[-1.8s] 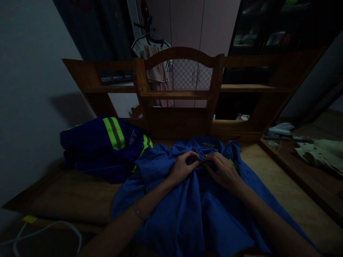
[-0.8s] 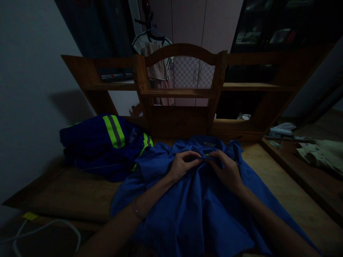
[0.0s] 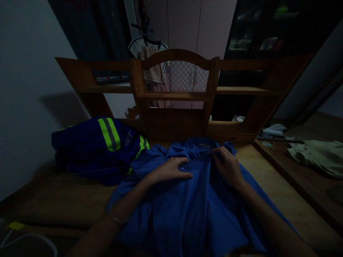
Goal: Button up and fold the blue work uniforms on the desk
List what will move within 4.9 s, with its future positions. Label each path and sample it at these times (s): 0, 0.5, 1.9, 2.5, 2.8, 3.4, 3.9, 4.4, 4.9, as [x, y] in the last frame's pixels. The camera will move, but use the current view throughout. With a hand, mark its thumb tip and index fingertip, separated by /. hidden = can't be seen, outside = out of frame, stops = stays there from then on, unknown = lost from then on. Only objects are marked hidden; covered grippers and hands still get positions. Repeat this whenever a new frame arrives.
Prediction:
left hand: [193, 175]/[191, 168] [193, 168]/[195, 167] [195, 190]/[199, 180] [193, 170]/[194, 169] [193, 168]/[193, 167] [194, 168]/[195, 167] [194, 167]/[194, 166] [191, 161]/[192, 159] [189, 160]/[191, 158]
right hand: [214, 154]/[212, 152] [217, 155]/[221, 138] [201, 187]/[199, 181] [199, 168]/[198, 166] [197, 166]/[196, 166] [198, 164]/[195, 162] [199, 167]/[196, 165] [196, 172]/[190, 168] [207, 158]/[206, 155]

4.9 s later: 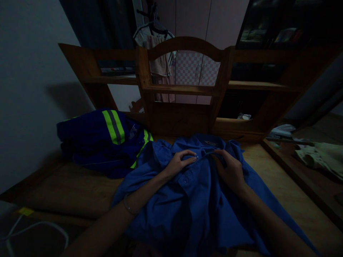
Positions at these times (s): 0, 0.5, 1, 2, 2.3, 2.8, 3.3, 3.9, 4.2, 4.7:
left hand: [196, 157]/[197, 155] [192, 164]/[203, 151] [191, 167]/[198, 162] [193, 170]/[199, 168] [194, 172]/[200, 169] [194, 173]/[200, 170] [193, 170]/[198, 165] [196, 172]/[199, 168] stops
right hand: [215, 156]/[213, 153] [221, 152]/[221, 149] [225, 152]/[225, 147] [199, 176]/[199, 173] [201, 175]/[200, 172] [202, 171]/[201, 169] stops

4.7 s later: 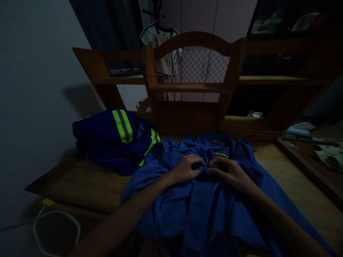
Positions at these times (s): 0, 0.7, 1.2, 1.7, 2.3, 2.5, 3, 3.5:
left hand: [204, 171]/[207, 167] [204, 171]/[207, 168] [203, 170]/[208, 166] [201, 160]/[208, 158] [201, 163]/[208, 161] [201, 163]/[208, 161] [202, 165]/[209, 164] [202, 167]/[207, 166]
right hand: [210, 169]/[210, 167] [209, 169]/[209, 168] [213, 172]/[210, 170] [215, 174]/[209, 175] stops

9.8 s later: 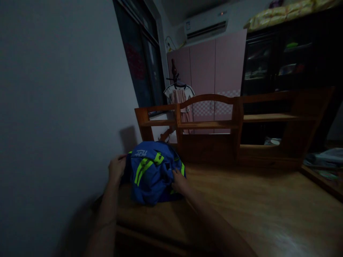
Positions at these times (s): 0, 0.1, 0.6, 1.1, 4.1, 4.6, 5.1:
left hand: [123, 154]/[122, 150] [133, 148]/[129, 140] [158, 161]/[157, 157] [226, 180]/[223, 181] [218, 186]/[220, 185] stops
right hand: [172, 184]/[170, 172] [172, 184]/[170, 170] [230, 190]/[224, 187] [245, 179]/[245, 183] [246, 186]/[244, 188] unknown

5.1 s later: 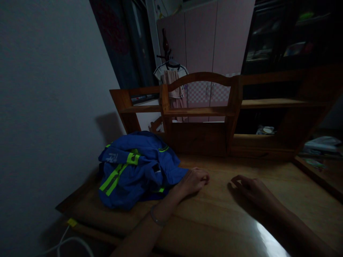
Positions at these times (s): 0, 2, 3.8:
left hand: [207, 183]/[209, 183] [206, 180]/[209, 179] [206, 177]/[211, 174]

